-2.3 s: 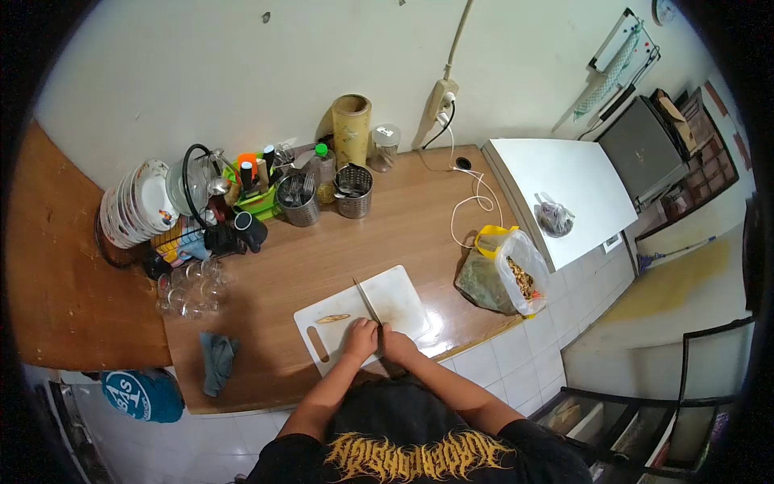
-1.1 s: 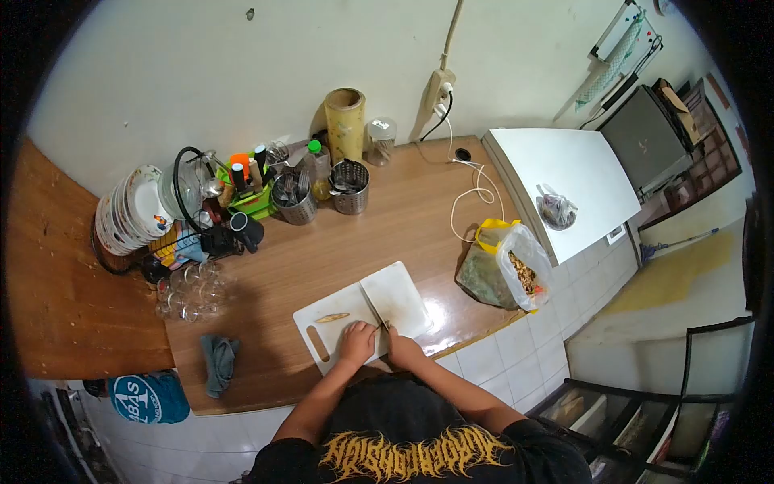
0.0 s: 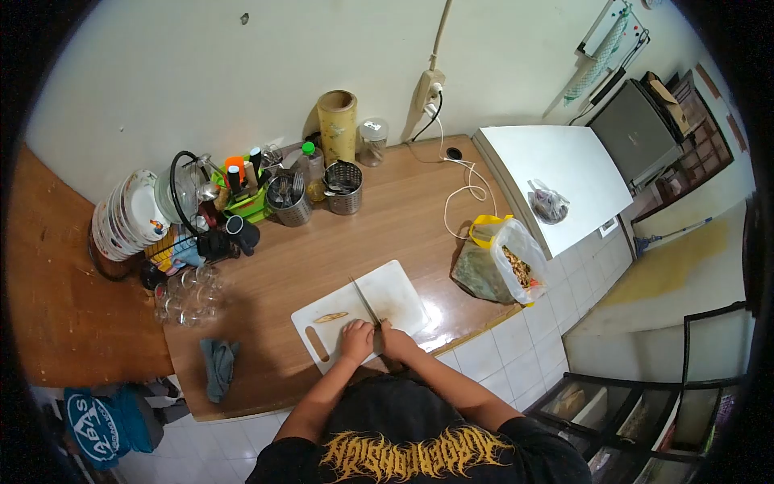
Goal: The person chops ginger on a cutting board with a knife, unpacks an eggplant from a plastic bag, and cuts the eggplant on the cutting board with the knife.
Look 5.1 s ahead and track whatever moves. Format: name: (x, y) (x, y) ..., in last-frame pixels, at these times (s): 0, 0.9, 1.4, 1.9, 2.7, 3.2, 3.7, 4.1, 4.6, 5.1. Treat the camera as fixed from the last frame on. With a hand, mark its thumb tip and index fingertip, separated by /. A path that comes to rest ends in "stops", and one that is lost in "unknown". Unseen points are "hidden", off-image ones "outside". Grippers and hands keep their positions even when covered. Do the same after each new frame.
kitchen knife: (368, 305) (363, 307) (361, 309) (355, 312) (352, 313) (352, 316) (360, 317) (370, 318) (365, 324) (362, 335)
right hand: (385, 339)/(386, 322) (381, 344)/(383, 328) (379, 341)/(380, 330) (375, 346)/(378, 335) (368, 344)/(373, 335) (369, 350)/(373, 340) (375, 349)/(378, 339) (387, 352)/(389, 338) (386, 353)/(388, 332) (390, 362)/(392, 347)

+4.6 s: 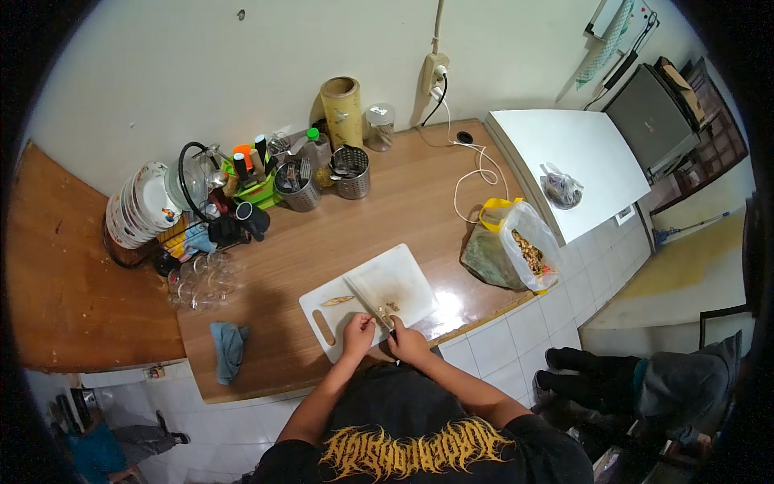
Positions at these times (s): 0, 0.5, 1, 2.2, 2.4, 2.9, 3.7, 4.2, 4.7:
kitchen knife: (371, 307) (367, 318) (380, 307) (381, 317) (387, 303) (380, 306) (378, 310) (398, 312) (412, 315)
long ginger piece: (337, 300) (337, 300) (337, 300) (339, 296) (343, 295) (365, 320) (370, 318) (376, 311) (380, 312)
chopped ginger pieces: (389, 307) (389, 307) (390, 308) (392, 305) (395, 302) (397, 294) stops
left hand: (372, 320)/(370, 318) (378, 328)/(375, 324) (376, 327)/(374, 324) (339, 300)/(333, 293) (343, 303)/(338, 299) (360, 318)/(354, 315) (359, 311)/(356, 307) (364, 308)/(362, 305) (368, 307)/(362, 302)
right hand: (391, 337)/(394, 316) (395, 347)/(398, 331) (405, 332)/(408, 319) (403, 340)/(408, 331) (407, 329)/(411, 319) (396, 334)/(401, 324) (397, 333)/(401, 323) (421, 336)/(420, 325) (433, 332)/(429, 323)

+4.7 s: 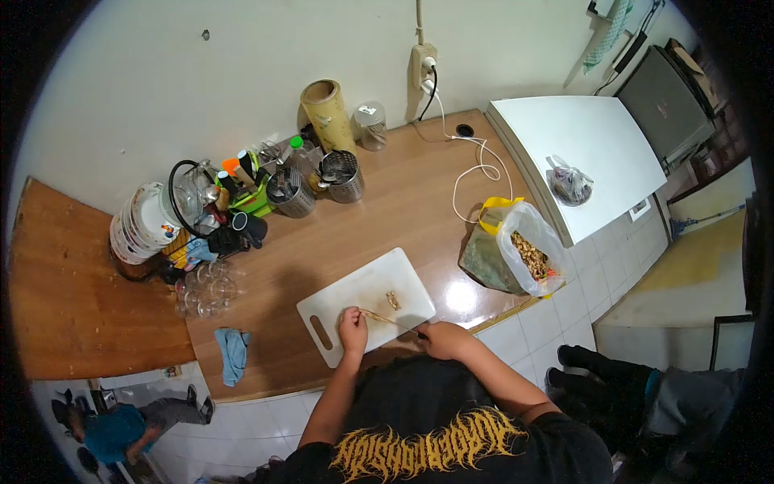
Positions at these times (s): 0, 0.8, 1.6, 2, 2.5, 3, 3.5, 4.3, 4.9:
left hand: (363, 313)/(357, 308) (376, 326)/(367, 310) (378, 334)/(378, 323) (383, 332)/(369, 314) (386, 327)/(366, 308) (385, 326)/(365, 307) unknown
right hand: (422, 343)/(420, 333) (427, 340)/(422, 328) (414, 345)/(405, 329) stops

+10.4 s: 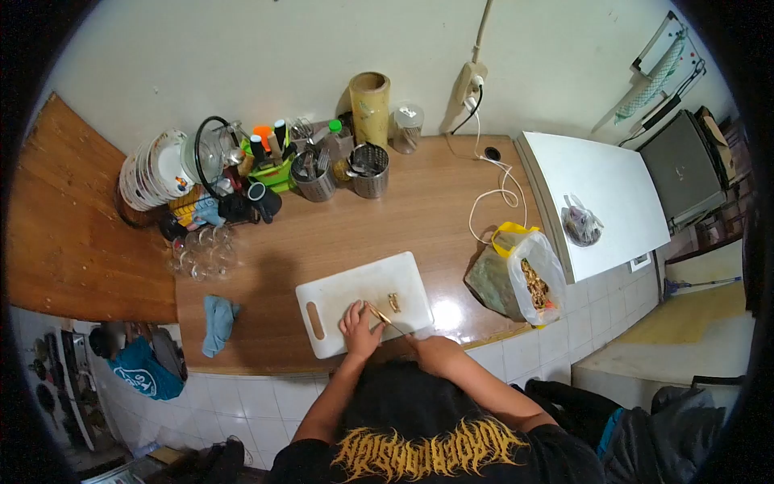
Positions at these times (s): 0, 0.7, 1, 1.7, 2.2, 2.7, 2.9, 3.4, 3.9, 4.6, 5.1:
kitchen knife: (395, 328) (395, 329) (396, 329) (402, 331) (401, 330) (401, 331) (402, 332) (405, 334) (413, 339) stops
right hand: (423, 358)/(409, 338) (425, 358)/(410, 338) (426, 357)/(412, 339) (430, 359)/(415, 340) (425, 356)/(413, 340) (429, 358)/(416, 341) (431, 358)/(416, 341) (430, 358)/(419, 342) (437, 361)/(424, 344) (440, 364)/(426, 346) (448, 363)/(429, 345)

